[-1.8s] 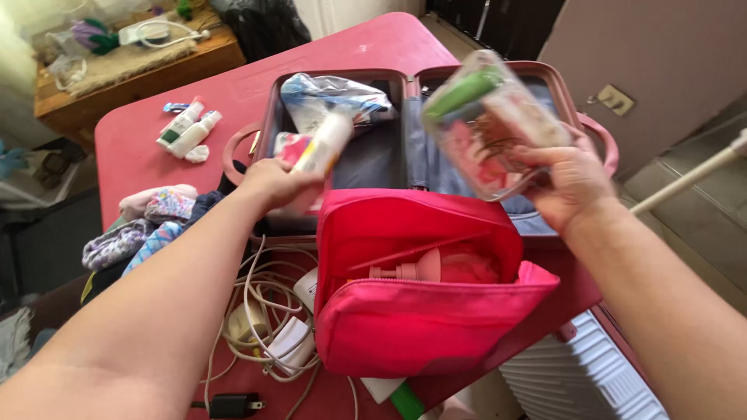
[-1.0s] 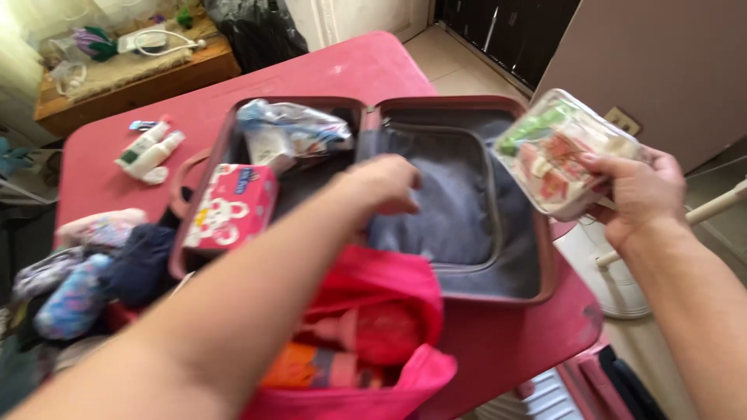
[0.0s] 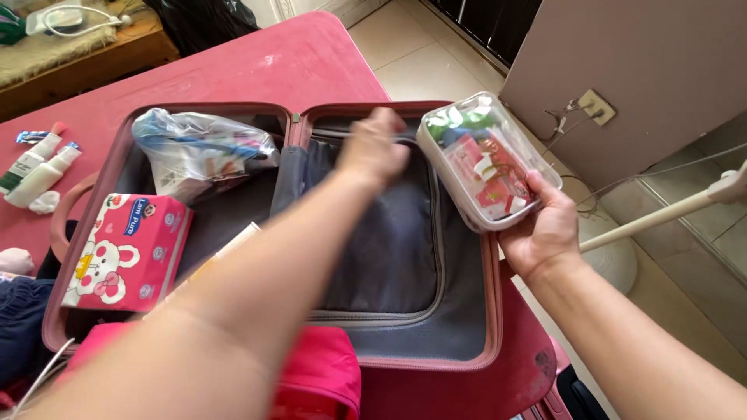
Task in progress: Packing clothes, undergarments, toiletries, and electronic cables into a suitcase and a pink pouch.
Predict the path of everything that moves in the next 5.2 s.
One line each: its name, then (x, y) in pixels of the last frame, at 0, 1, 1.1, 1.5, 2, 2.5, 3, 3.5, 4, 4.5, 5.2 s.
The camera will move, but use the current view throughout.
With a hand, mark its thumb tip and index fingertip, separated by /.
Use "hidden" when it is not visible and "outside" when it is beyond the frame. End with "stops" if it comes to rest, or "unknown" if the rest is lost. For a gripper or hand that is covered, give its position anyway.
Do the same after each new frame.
clear plastic box of small items: (487, 161) (513, 191) (511, 209) (336, 205) (151, 275) stops
gray zippered suitcase flap: (385, 239) (370, 217) (369, 216) (340, 264) (340, 250) (359, 220) (230, 211) (227, 210) (221, 204) (222, 211) outside
purple sanitary pad pack: hidden hidden hidden hidden hidden hidden (320, 267) (360, 234) (346, 204) (335, 208) (46, 408)
left hand: (392, 144)/(397, 127) (413, 346)/(425, 344) (418, 325)/(416, 326) (410, 336)/(413, 333) (417, 327)/(419, 317) (393, 316)/(390, 309) (262, 227)/(235, 201) (185, 205)/(133, 140) (190, 209)/(152, 143) (206, 240)/(179, 182) outside
right hand: (532, 170)/(509, 154) (553, 172)/(586, 172) (547, 184)/(590, 180) (391, 196)/(375, 185) (299, 199)/(320, 167) (410, 281)/(433, 278) (197, 287)/(176, 264) (372, 252)/(381, 212) (355, 238)/(348, 197) (334, 199)/(301, 204) outside/(22, 361)

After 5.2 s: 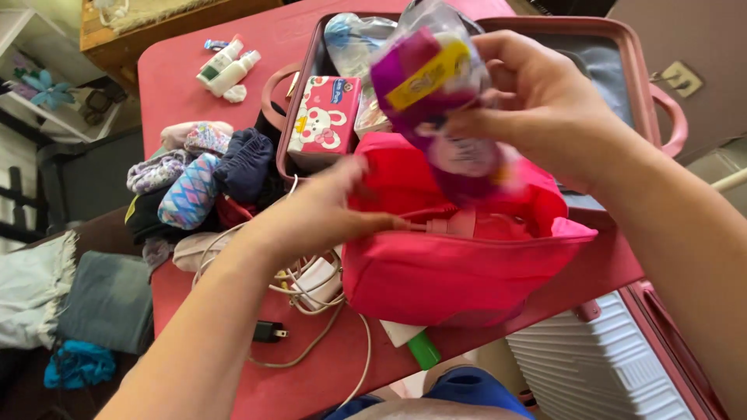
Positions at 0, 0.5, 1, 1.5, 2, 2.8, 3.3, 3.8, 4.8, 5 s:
bright pink pouch: (455, 245) (452, 250) (435, 266) (435, 266) (435, 266) (458, 248) (451, 248) (444, 256) (443, 287) (453, 281)
purple sanitary pad pack: (444, 105) (378, 161) (381, 157) (378, 151) (384, 200) (403, 164) (405, 176) (424, 176) hidden hidden
left hand: (400, 229)/(389, 214) (351, 135)/(354, 128) (307, 149)/(310, 137) (311, 175)/(321, 172) (393, 160)/(405, 132) (363, 158)/(394, 139) (364, 174)/(377, 151) (378, 179)/(395, 168) (389, 227)/(395, 243) (387, 233)/(384, 252)
right hand: (454, 128)/(441, 68) (476, 190)/(479, 177) (459, 196)/(461, 178) (460, 135)/(450, 111) (418, 142)/(435, 95) (448, 246)/(470, 227) (446, 263)/(463, 222) (433, 267)/(450, 215) (460, 279)/(451, 248) (456, 280)/(445, 225)

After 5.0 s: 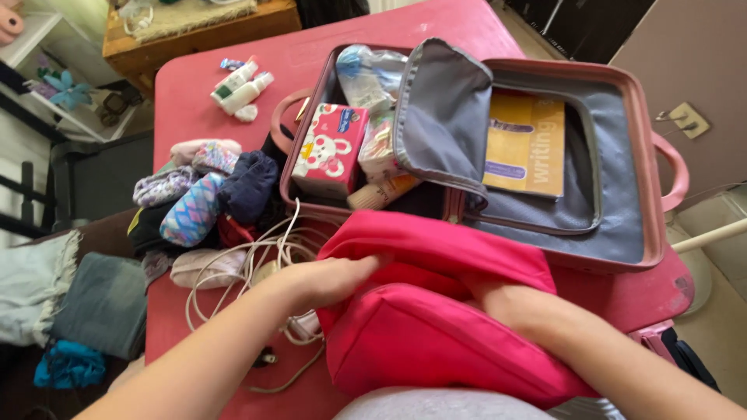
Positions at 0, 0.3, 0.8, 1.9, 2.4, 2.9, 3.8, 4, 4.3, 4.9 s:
bright pink pouch: (444, 309) (454, 298) (447, 274) stops
rolled blue diamond-patterned garment: (193, 210) (193, 210) (193, 210) (193, 210) (197, 201) (257, 189) (268, 172) (260, 152) (260, 148) (508, 191)
rolled white and purple garment: (163, 187) (163, 187) (163, 187) (163, 187) (163, 187) (163, 187) (150, 149) (202, 169) (229, 159) (464, 203)
left hand: (377, 259)/(373, 277) (351, 265)/(317, 262) (329, 223)/(332, 216) (221, 269)/(191, 252) (213, 229)/(180, 198) (244, 202)/(252, 191) (180, 157)/(157, 155) (165, 128)/(195, 140) (230, 155)/(231, 139) (343, 118)/(333, 92)
right hand: (445, 316)/(438, 255) (465, 312)/(471, 270) (502, 195)/(480, 179) (367, 303)/(364, 273) (324, 257)/(327, 255) (226, 166)/(234, 168) (254, 159)/(257, 163) (253, 136)/(241, 130) (243, 129)/(226, 130) (503, 208)/(501, 207)

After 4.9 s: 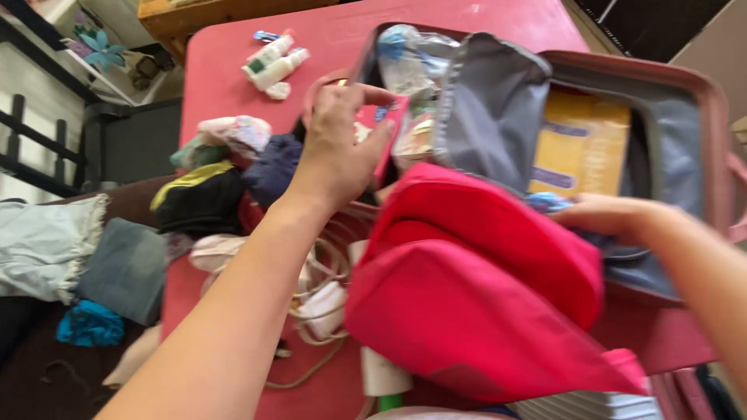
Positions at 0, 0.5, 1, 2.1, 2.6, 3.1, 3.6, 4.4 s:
rolled blue diamond-patterned garment: (546, 204) (606, 213) (623, 205) (572, 241) hidden hidden hidden hidden
rolled white and purple garment: (500, 215) (631, 250) hidden (528, 233) (533, 229) hidden hidden hidden
rolled multicolored floral garment: (246, 134) (246, 134) (246, 134) (246, 134) (246, 134) (253, 138) (281, 149) (477, 64)
rolled navy garment: (274, 169) (274, 169) (274, 169) (274, 169) (274, 169) (274, 169) (289, 180) (521, 69)
left hand: (386, 119)/(378, 92) (570, 197)/(564, 184) (545, 233)/(549, 223) (532, 224)/(551, 219) (252, 154)/(247, 137) (253, 164)/(248, 113) (260, 152)/(264, 140) (444, 43)/(432, 34)
right hand: (540, 221)/(536, 219) (584, 209)/(564, 214) (608, 203)/(579, 199) (582, 247)/(582, 252) (603, 246)/(585, 243) (323, 154)/(328, 153) (301, 177)/(255, 153) (498, 48)/(472, 42)

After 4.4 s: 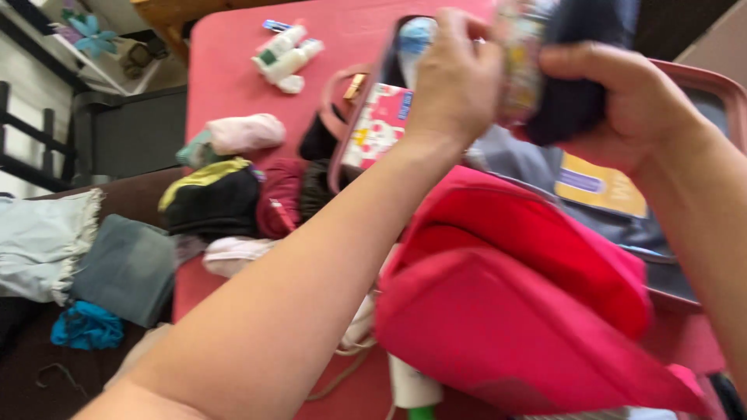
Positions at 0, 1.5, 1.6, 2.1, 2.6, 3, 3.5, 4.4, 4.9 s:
rolled multicolored floral garment: (519, 61) (564, 213) stops
rolled navy garment: (580, 70) (641, 241) (640, 233) stops
rolled pale pink garment: (246, 133) (246, 133) (246, 133) (246, 133) (197, 78) (172, 29) (546, 23) (637, 153) (630, 59)
rolled teal striped garment: (198, 149) (198, 149) (198, 149) (198, 149) (229, 135) (222, 68) (556, 71) (611, 176) (596, 166)
rolled black garment: (317, 138) (317, 138) (317, 138) (317, 138) (296, 125) (335, 53) (664, 118) (655, 201) (655, 201)
left hand: (488, 35)/(473, 24) (446, 150)/(440, 112) (365, 145)/(363, 116) (188, 156)/(178, 131) (241, 104)/(224, 107) (234, 57)/(215, 46) (551, 79)/(528, 43) (568, 174)/(573, 156) (584, 112)/(562, 85)
right hand: (568, 45)/(530, 36) (599, 227)/(575, 211) (604, 203)/(586, 184) (338, 135)/(333, 129) (308, 130)/(293, 121) (333, 2)/(323, 32) (647, 138)/(635, 132) (622, 204)/(598, 157) (590, 177)/(586, 172)

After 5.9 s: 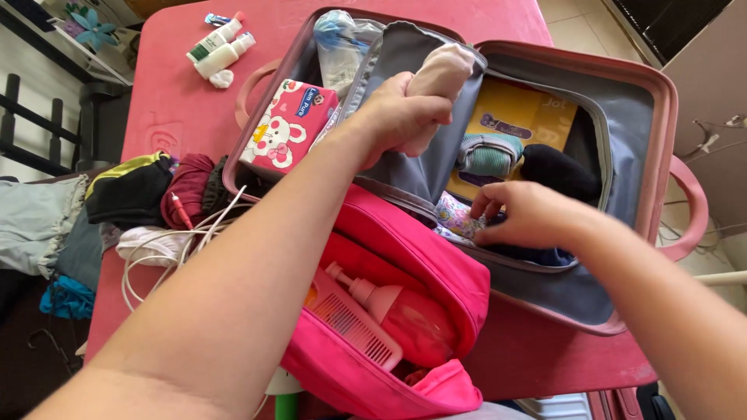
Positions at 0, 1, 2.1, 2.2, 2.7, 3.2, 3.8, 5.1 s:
rolled navy garment: (537, 252) (527, 233) (537, 198) stops
rolled pale pink garment: (438, 84) (502, 169) (522, 244) (525, 249) (535, 243) stops
rolled teal striped garment: (490, 156) (490, 156) (490, 156) (490, 156) (490, 156) (490, 156) (490, 156) (472, 186)
rolled maroon garment: (187, 189) (187, 189) (187, 189) (187, 189) (190, 209) (165, 174) (179, 196) (360, 94)
rolled dark gray garment: (217, 187) (217, 187) (217, 187) (217, 187) (217, 187) (217, 187) (217, 187) (406, 47)
left hand: (447, 113)/(437, 96) (507, 209)/(490, 185) (153, 116)/(158, 104) (104, 165)/(106, 151) (197, 178)/(190, 170) (165, 139)/(179, 139) (202, 170)/(199, 169) (382, 48)/(376, 37)
right hand: (474, 247)/(479, 221) (540, 242)/(529, 211) (533, 255)/(530, 240) (531, 257)/(532, 250) (333, 189)/(347, 161) (353, 204)/(367, 183) (536, 191)/(544, 168) (475, 198)/(488, 185)

